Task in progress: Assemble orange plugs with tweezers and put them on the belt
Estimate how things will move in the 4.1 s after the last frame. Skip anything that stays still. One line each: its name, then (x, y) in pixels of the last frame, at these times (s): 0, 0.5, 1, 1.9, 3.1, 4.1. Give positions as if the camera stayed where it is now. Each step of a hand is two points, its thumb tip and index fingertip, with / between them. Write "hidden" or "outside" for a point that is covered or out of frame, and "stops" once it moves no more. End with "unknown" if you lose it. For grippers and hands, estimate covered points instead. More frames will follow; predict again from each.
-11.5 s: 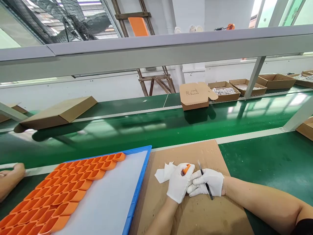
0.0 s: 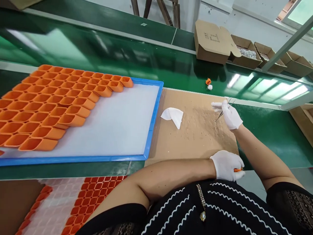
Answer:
black metal tweezers: (223, 110) (231, 117) (230, 116) (229, 117) (237, 116) (241, 112)
hollow orange plug housing: (238, 170) (235, 170) (235, 168) (234, 164) (233, 164) (223, 144)
left hand: (245, 174)/(235, 174) (243, 174)/(232, 174) (242, 170)/(231, 171) (242, 167)/(228, 168) (239, 168)/(227, 169) (229, 146)/(225, 144)
right hand: (223, 98)/(212, 106) (223, 116)/(221, 115) (223, 113)/(222, 115) (221, 113)/(222, 116) (229, 113)/(230, 116) (242, 106)/(236, 105)

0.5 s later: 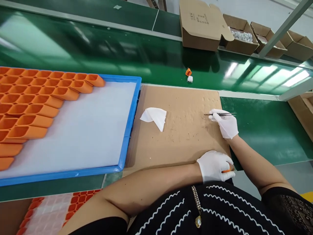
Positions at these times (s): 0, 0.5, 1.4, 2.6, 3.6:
black metal tweezers: (221, 114) (220, 112) (219, 114) (229, 111) (235, 106)
hollow orange plug housing: (227, 171) (227, 170) (226, 165) (225, 165) (213, 145)
left hand: (235, 175)/(224, 176) (234, 172)/(223, 173) (233, 169)/(219, 170) (231, 170)/(219, 171) (220, 146)/(216, 144)
right hand: (212, 113)/(212, 112) (212, 110)/(212, 111) (210, 110)/(212, 113) (220, 109)/(222, 112) (235, 100)/(229, 99)

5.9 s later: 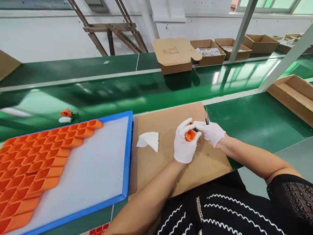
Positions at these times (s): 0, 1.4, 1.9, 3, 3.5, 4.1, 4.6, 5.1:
black metal tweezers: (207, 121) (208, 133) (211, 130) (214, 126) (214, 123) (218, 122) (221, 120) (223, 118)
hollow orange plug housing: (190, 134) (186, 131) (187, 132) (185, 127) (188, 126) (190, 128) (193, 130) (189, 127)
orange plug cap with wired white module: hidden (198, 131) (199, 130) (201, 120) (203, 115) (206, 116) (202, 116) (207, 117)
left hand: (201, 133)/(193, 128) (194, 127)/(197, 128) (196, 130)/(195, 127) (193, 129)/(184, 124) (192, 132)/(187, 119) (193, 133)/(192, 119) (197, 136)/(195, 123) (184, 124)/(193, 121)
right hand: (193, 123)/(192, 126) (196, 132)/(191, 125) (196, 131)/(193, 127) (199, 126)/(196, 123) (203, 123)/(200, 110) (205, 121)/(206, 108) (199, 120)/(197, 124) (206, 116)/(205, 113)

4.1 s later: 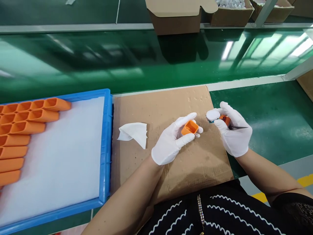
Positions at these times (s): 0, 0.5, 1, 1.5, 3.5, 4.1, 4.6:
black metal tweezers: (235, 128) (237, 123) (239, 119) (226, 137) (218, 144) (218, 131) (219, 126)
hollow orange plug housing: (190, 129) (194, 135) (189, 129) (190, 130) (192, 132) (192, 134) (196, 133)
orange plug cap with wired white module: (219, 118) (212, 121) (217, 115) (209, 130) (202, 133) (201, 135) (206, 139)
left hand: (194, 135)/(195, 115) (199, 144)/(199, 123) (182, 127)/(196, 118) (184, 121)/(197, 122) (190, 127)/(199, 121) (192, 135)/(199, 125) (202, 141)/(201, 120)
right hand: (214, 121)/(220, 104) (205, 120)/(201, 125) (215, 112)/(214, 105) (206, 135)/(211, 124) (202, 138)/(198, 120) (197, 138)/(193, 126) (198, 137)/(195, 130)

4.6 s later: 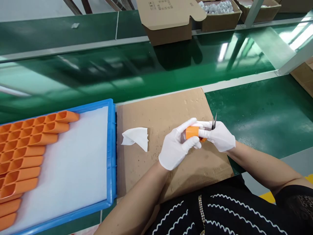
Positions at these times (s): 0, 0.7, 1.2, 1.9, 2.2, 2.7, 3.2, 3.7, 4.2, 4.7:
black metal tweezers: (214, 124) (217, 129) (202, 122) (209, 122) (207, 125) (206, 127) (204, 129) (205, 127) stops
orange plug cap with wired white module: (202, 138) (202, 128) (197, 131) (199, 133) (199, 135) (197, 137) (197, 138) (198, 138) (198, 136) (195, 130)
left hand: (198, 139)/(196, 120) (195, 134)/(194, 124) (198, 134)/(193, 121) (196, 135)/(194, 123) (197, 137)/(195, 124) (196, 139)/(194, 124) (195, 139)/(194, 124) (195, 139)/(195, 125) (192, 137)/(192, 123) (190, 134)/(191, 122)
right hand: (194, 135)/(192, 130) (197, 130)/(195, 125) (202, 121)/(197, 119) (209, 123)/(200, 124) (205, 124)/(194, 124) (205, 127)/(197, 130) (203, 131)/(196, 132) (205, 129)/(195, 128) (205, 131)/(201, 133) (193, 131)/(193, 120)

